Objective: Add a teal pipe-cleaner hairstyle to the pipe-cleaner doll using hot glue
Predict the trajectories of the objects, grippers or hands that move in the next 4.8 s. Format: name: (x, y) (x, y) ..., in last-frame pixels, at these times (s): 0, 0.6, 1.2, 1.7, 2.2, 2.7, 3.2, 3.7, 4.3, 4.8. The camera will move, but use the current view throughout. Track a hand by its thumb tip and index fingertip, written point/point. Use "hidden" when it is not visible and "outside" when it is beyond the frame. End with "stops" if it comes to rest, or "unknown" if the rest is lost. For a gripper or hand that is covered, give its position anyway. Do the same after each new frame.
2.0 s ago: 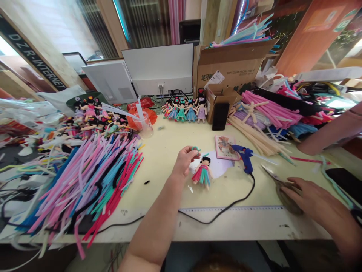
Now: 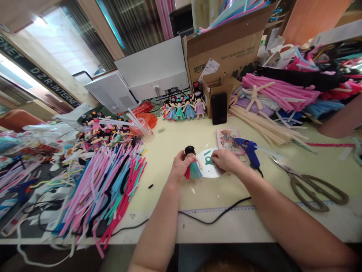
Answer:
pipe-cleaner doll with red and teal skirt: (192, 162) (202, 171) (203, 173) (195, 166) (193, 166) (163, 156) (190, 162) (192, 161) stops
blue hot glue gun: (248, 148) (248, 148) (248, 148) (249, 147) (238, 136) (215, 147) (223, 143) (226, 152) stops
left hand: (195, 156)/(192, 154) (206, 167)/(204, 165) (208, 169)/(207, 166) (200, 161)/(199, 159) (198, 161)/(196, 158) (166, 148)/(167, 147) (194, 159)/(192, 154) (195, 161)/(193, 154) stops
right hand: (213, 158)/(212, 160) (211, 159)/(208, 160) (236, 167)/(238, 173) (240, 152)/(244, 154) (230, 139)/(229, 143) (212, 150)/(209, 153) (215, 148)/(213, 149) (216, 157)/(217, 160) (215, 158)/(215, 160) (215, 157)/(214, 159)

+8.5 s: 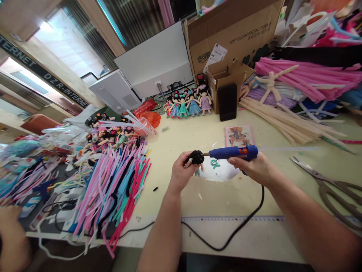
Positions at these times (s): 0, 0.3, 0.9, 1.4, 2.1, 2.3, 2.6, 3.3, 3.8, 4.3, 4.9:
pipe-cleaner doll with red and teal skirt: (197, 163) (197, 163) (196, 163) (196, 163) (190, 162) (190, 163) (190, 163) (189, 164) (195, 164) (201, 167) (206, 172)
teal pipe-cleaner loop: (214, 163) (214, 163) (214, 163) (214, 163) (214, 163) (214, 163) (214, 163) (214, 163) (214, 165) (214, 149) (212, 150)
blue hot glue gun: (239, 153) (239, 153) (238, 153) (238, 153) (249, 137) (248, 139) (250, 140) (251, 146) stops
left hand: (201, 163)/(198, 155) (201, 163)/(197, 155) (200, 163)/(197, 155) (201, 163)/(197, 155) (194, 158)/(191, 154) (194, 160)/(191, 155) (194, 160)/(191, 156) (192, 161)/(190, 157) (198, 161)/(195, 157) (206, 163)/(203, 156) (211, 168)/(209, 158)
right hand: (226, 159)/(223, 159) (226, 159)/(226, 161) (226, 158)/(223, 158) (225, 159)/(224, 160) (238, 140)/(240, 142) (239, 143)/(241, 145) (240, 145)/(245, 150) (251, 164)/(263, 173) (216, 161)/(215, 162) (215, 147)/(215, 146) (213, 149)/(217, 149)

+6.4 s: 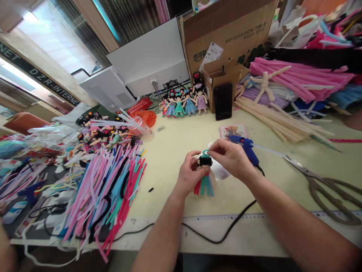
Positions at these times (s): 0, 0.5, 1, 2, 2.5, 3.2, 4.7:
teal pipe-cleaner loop: (205, 153) (207, 154) (201, 151) (195, 150) stops
left hand: (210, 169)/(202, 153) (209, 170)/(203, 159) (206, 165)/(198, 156) (204, 164)/(195, 155) (203, 164)/(194, 155) (203, 164)/(196, 156) (202, 162)/(193, 156)
right hand: (210, 152)/(212, 154) (211, 153)/(212, 155) (208, 151)/(206, 152) (203, 160)/(198, 156) stops

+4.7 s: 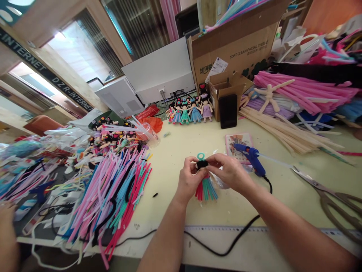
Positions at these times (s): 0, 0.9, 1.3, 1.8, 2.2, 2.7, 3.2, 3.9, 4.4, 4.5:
pipe-cleaner doll with red and teal skirt: (204, 179) (204, 179) (204, 180) (205, 181) (209, 185) (209, 184) (208, 184) (206, 181) stops
teal pipe-cleaner loop: (201, 156) (201, 157) (201, 157) (205, 159) (211, 163) (212, 163) (211, 162) (208, 159) stops
left hand: (208, 169)/(198, 162) (208, 168)/(198, 162) (207, 169)/(198, 163) (209, 172)/(202, 164) (212, 178)/(207, 167) (213, 178)/(208, 167) (211, 176)/(207, 166) (209, 174)/(204, 165) stops
right hand: (208, 166)/(205, 163) (208, 166)/(205, 164) (208, 167)/(206, 164) (211, 159)/(210, 157) (212, 159)/(216, 164) (213, 159)/(217, 163) (213, 155)/(214, 161) (210, 162)/(212, 162) stops

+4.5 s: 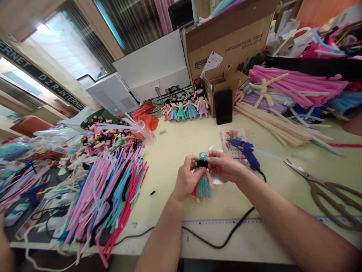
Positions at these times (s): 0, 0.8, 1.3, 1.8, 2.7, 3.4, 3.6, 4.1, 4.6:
pipe-cleaner doll with red and teal skirt: (201, 178) (202, 178) (203, 178) (204, 180) (201, 177) (202, 177) (201, 174) (200, 169) (201, 168)
teal pipe-cleaner loop: (203, 156) (204, 156) (205, 156) (207, 159) (203, 155) (204, 156) (201, 154) (190, 151) (192, 149)
left hand: (205, 169)/(200, 161) (205, 170)/(200, 161) (205, 170)/(200, 161) (208, 173)/(203, 163) (204, 170)/(199, 160) (205, 170)/(199, 160) (205, 169)/(195, 155) (201, 162)/(191, 148) (199, 164)/(194, 149)
right hand: (205, 159)/(208, 158) (204, 159)/(207, 158) (204, 157)/(206, 158) (206, 153)/(211, 159) (204, 158)/(206, 159) (205, 159)/(204, 157) (206, 155)/(205, 155) (197, 167)/(195, 150) (198, 166)/(197, 153)

